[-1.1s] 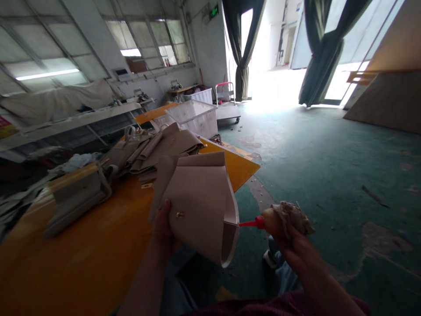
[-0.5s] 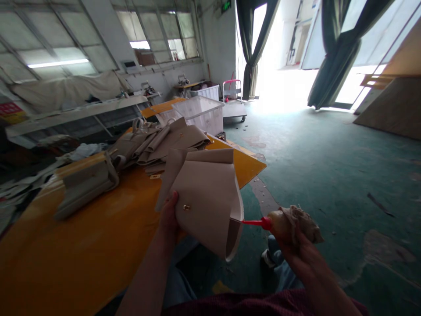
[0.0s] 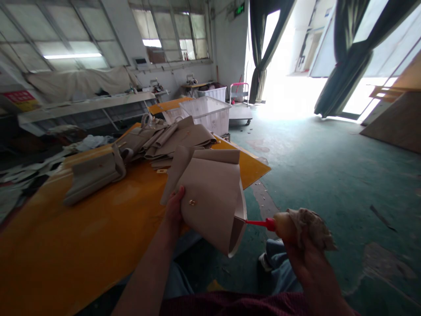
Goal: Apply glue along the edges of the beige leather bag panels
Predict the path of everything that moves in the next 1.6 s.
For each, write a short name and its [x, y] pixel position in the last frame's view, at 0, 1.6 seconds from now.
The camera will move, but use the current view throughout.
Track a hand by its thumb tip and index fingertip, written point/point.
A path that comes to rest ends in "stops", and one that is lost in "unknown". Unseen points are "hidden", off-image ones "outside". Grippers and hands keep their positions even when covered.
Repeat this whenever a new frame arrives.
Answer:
right hand: [286, 231]/[296, 220] [294, 226]/[293, 219]

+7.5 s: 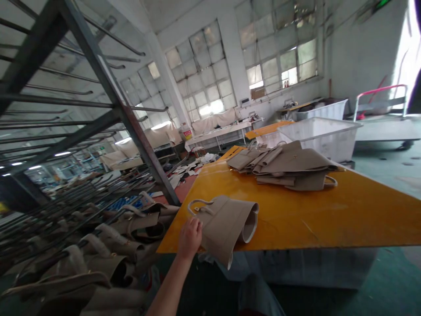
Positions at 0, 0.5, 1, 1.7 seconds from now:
beige leather bag body: [225, 226] [231, 230] [276, 224] [305, 235]
left hand: [200, 224]/[201, 227] [223, 201]/[218, 212] [273, 176]/[255, 185] [311, 199]/[290, 203]

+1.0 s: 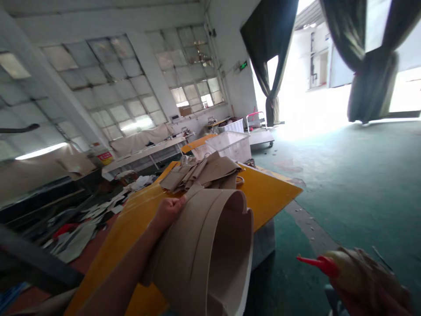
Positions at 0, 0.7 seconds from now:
beige leather bag body: [201, 250] [232, 239]
left hand: [190, 197]/[175, 212] [229, 203]/[218, 212]

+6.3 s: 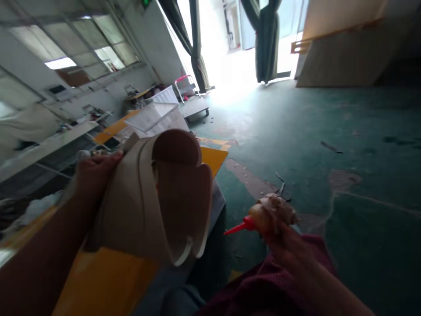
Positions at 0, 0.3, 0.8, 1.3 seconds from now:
glue bottle with red nozzle and rag wrap: [268, 216] [273, 199] [243, 184] [244, 195]
beige leather bag body: [151, 197] [151, 182] [173, 218] [173, 220]
left hand: [112, 150]/[110, 161] [98, 175]/[93, 201] [130, 215]/[136, 232] [133, 215]/[136, 232]
right hand: [272, 208]/[268, 203] [276, 192]/[272, 187] [241, 179]/[247, 173] [241, 189]/[245, 180]

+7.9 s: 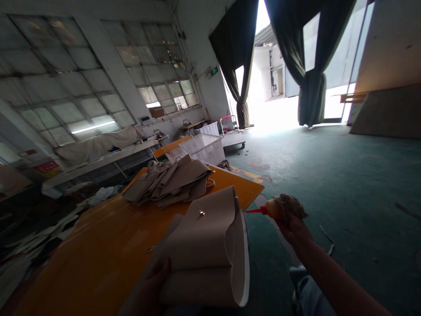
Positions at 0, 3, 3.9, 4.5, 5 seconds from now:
glue bottle with red nozzle and rag wrap: hidden [301, 280] [279, 217] [301, 272] [320, 287]
beige leather bag body: [205, 248] [203, 259] [205, 259] [207, 257] [206, 263]
left hand: [174, 256]/[174, 251] [174, 273]/[176, 261] [171, 274]/[173, 265] [173, 276]/[175, 264] [174, 255]/[178, 242]

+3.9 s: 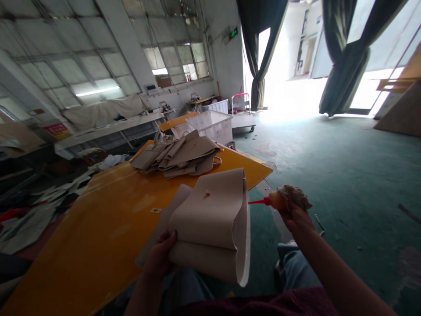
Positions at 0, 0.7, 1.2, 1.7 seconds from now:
glue bottle with red nozzle and rag wrap: [284, 199] [300, 247] [315, 261] [312, 245]
left hand: [179, 232]/[180, 226] [180, 234]/[181, 225] [182, 217]/[186, 208] [196, 186]/[194, 182]
right hand: [285, 192]/[290, 190] [302, 242]/[304, 231] [317, 260]/[326, 253] [314, 235]/[312, 227]

